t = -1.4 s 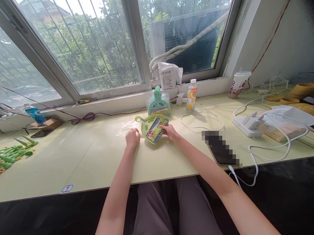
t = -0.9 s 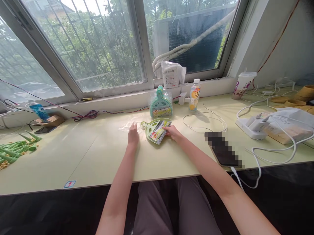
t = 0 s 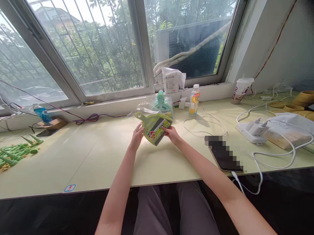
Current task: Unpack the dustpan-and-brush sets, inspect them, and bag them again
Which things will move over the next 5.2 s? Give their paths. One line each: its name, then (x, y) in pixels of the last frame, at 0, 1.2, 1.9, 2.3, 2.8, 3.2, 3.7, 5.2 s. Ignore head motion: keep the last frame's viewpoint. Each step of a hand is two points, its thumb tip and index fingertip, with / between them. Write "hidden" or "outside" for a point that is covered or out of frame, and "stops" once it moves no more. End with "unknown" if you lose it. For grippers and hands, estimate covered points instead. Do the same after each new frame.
light green dustpan: (154, 125) (156, 122) (153, 121) (160, 117) (156, 120) (157, 120) (156, 120) (155, 126)
small green brush with grey bristles: (156, 127) (158, 124) (155, 124) (161, 120) (157, 122) (159, 122) (158, 123) (155, 128)
colorful label card: (158, 129) (161, 127) (157, 127) (162, 122) (159, 125) (162, 125) (161, 125) (157, 131)
clear plastic bag: (150, 116) (155, 120) (153, 120) (160, 117) (156, 120) (157, 120) (156, 121) (155, 126)
left hand: (144, 127)/(143, 121) (156, 130)/(153, 125) (152, 128)/(149, 124) (156, 129)/(156, 126) (155, 132)/(149, 126) (157, 132)/(151, 126) (157, 132)/(152, 126) (153, 134)/(153, 130)

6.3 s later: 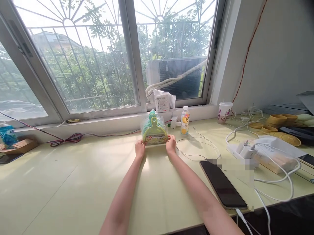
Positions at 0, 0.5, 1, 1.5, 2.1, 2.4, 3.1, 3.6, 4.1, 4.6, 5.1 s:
light green dustpan: (155, 133) (154, 132) (155, 134) (154, 142) (143, 142) (128, 142) (135, 144) (135, 143) (135, 143) (132, 143) (135, 142)
small green brush with grey bristles: (155, 135) (155, 134) (155, 136) (154, 144) (144, 145) (130, 145) (137, 146) (136, 146) (136, 145) (134, 145) (137, 144)
colorful label card: (155, 139) (156, 136) (157, 139) (155, 147) (147, 149) (133, 148) (138, 149) (137, 149) (137, 148) (134, 148) (137, 147)
clear plastic bag: (155, 133) (155, 132) (156, 134) (155, 143) (145, 145) (130, 144) (135, 145) (134, 145) (134, 144) (130, 144) (134, 144)
stack of bagged teal dustpan sets: (153, 120) (153, 120) (153, 120) (153, 120) (153, 120) (154, 130) (154, 126) stops
left hand: (147, 142)/(146, 143) (145, 141)/(140, 138) (135, 150)/(134, 148) (141, 147)/(139, 146) (139, 147)/(137, 146) (126, 148)/(123, 146) (132, 147)/(129, 145) (132, 147)/(129, 145) (131, 148)/(128, 145) (129, 148)/(126, 146) (131, 147)/(129, 145)
right hand: (167, 140)/(166, 138) (165, 138)/(167, 135) (167, 144)/(170, 138) (163, 145)/(164, 141) (160, 146)/(156, 142) (158, 148)/(152, 141) (158, 141)/(153, 135) (157, 139)/(154, 130) (159, 137)/(155, 131) (162, 136)/(164, 128) (163, 135)/(163, 128)

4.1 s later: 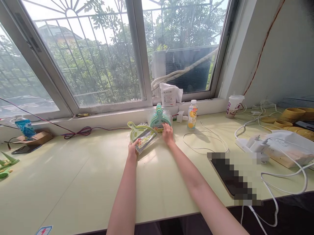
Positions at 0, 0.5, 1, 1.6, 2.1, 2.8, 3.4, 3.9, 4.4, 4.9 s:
light green dustpan: (142, 136) (140, 136) (143, 135) (153, 133) (158, 137) (164, 135) (151, 141) (161, 148) (153, 147) (145, 153)
small green brush with grey bristles: (144, 138) (142, 138) (144, 137) (154, 135) (160, 139) (166, 137) (153, 143) (161, 150) (178, 142) (176, 152)
colorful label card: (145, 140) (143, 140) (145, 139) (156, 138) (164, 143) (171, 140) (170, 143) (203, 138) stops
clear plastic bag: (143, 136) (137, 137) (142, 136) (154, 136) (164, 142) (129, 143) (130, 151) stops
left hand: (139, 140)/(136, 138) (137, 140)/(134, 138) (139, 140)/(137, 137) (150, 139)/(151, 137) (155, 146)/(159, 145) (122, 145)/(111, 143) (146, 142)/(145, 139) (155, 142)/(157, 138) (146, 143)/(147, 145) (137, 150)/(136, 149)
right hand: (165, 130)/(162, 124) (169, 129)/(170, 122) (170, 128)/(170, 122) (166, 136)/(164, 142) (166, 139)/(169, 136) (174, 139)/(175, 136) (174, 140)/(172, 141) (166, 140)/(165, 142) (178, 132)/(173, 136) (177, 143)/(177, 144)

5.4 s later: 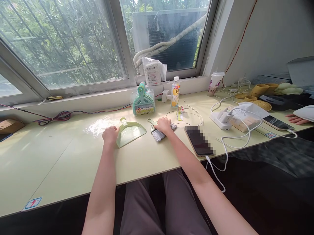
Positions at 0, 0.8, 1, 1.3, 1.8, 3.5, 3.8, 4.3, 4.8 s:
light green dustpan: (130, 132) (153, 130) (153, 129) (153, 130) (153, 131) (141, 124) stops
small green brush with grey bristles: (158, 132) (154, 130) (154, 130) (154, 130) (154, 132) (142, 127) stops
colorful label card: (180, 114) (180, 114) (180, 114) (180, 114) (180, 114) (173, 116) (172, 117) (173, 116) (166, 116)
left hand: (119, 128)/(118, 132) (147, 132)/(145, 136) (142, 131)/(143, 128) (137, 130)/(143, 130) (138, 129)/(142, 125) (136, 125)/(136, 121) (137, 125)/(137, 122) stops
right hand: (154, 126)/(158, 124) (148, 128)/(148, 127) (147, 128)/(148, 127) (146, 129)/(147, 128) (147, 128)/(148, 127) (173, 118)/(174, 116) (174, 119)/(176, 115) (172, 120)/(173, 118) (169, 120)/(169, 115)

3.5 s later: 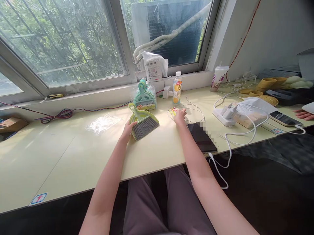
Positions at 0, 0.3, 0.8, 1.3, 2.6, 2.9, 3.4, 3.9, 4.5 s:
light green dustpan: (142, 121) (143, 122) (143, 123) (144, 123) (138, 117) (148, 109) (157, 105) (155, 109) (145, 119)
small green brush with grey bristles: (143, 124) (144, 125) (144, 125) (145, 125) (139, 119) (150, 110) (159, 107) (157, 111) (147, 119)
colorful label card: (174, 112) (173, 113) (174, 113) (168, 113) (142, 122) (153, 113) (160, 109) (159, 112) (150, 121)
clear plastic bag: (104, 123) (104, 123) (104, 123) (104, 123) (104, 123) (104, 123) (120, 126) (122, 125) (125, 113)
left hand: (137, 122)/(137, 118) (138, 122)/(138, 119) (139, 122)/(139, 119) (139, 122)/(140, 119) (137, 120)/(135, 115) (122, 122)/(116, 117) (123, 130)/(126, 131) (128, 130)/(131, 125) (127, 119)/(125, 115)
right hand: (175, 115)/(176, 112) (175, 116)/(178, 111) (174, 117)/(175, 114) (170, 117)/(171, 112) (143, 117)/(144, 118) (155, 110)/(156, 111) (164, 106)/(163, 106) (163, 109)/(162, 108) (152, 117)/(152, 116)

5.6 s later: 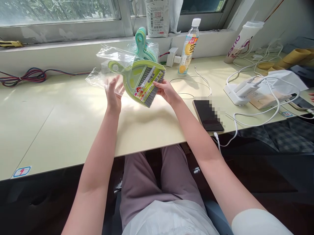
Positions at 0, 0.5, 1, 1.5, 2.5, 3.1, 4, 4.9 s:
light green dustpan: (140, 80) (138, 81) (138, 82) (142, 78) (133, 86) (138, 81) (139, 80) (99, 82)
small green brush with grey bristles: (144, 82) (141, 84) (141, 85) (144, 83) (135, 88) (140, 84) (140, 84) (101, 84)
colorful label card: (148, 85) (144, 87) (144, 88) (146, 87) (136, 90) (142, 88) (141, 89) (102, 86)
clear plastic bag: (127, 71) (133, 67) (137, 72) (142, 77) (135, 86) (139, 82) (139, 80) (100, 82)
right hand: (152, 79)/(152, 81) (147, 82)/(149, 82) (145, 84)/(150, 82) (149, 83)/(152, 81) (150, 81)/(150, 84) (152, 82)/(153, 81) (153, 86)/(156, 85) (147, 96)/(142, 96)

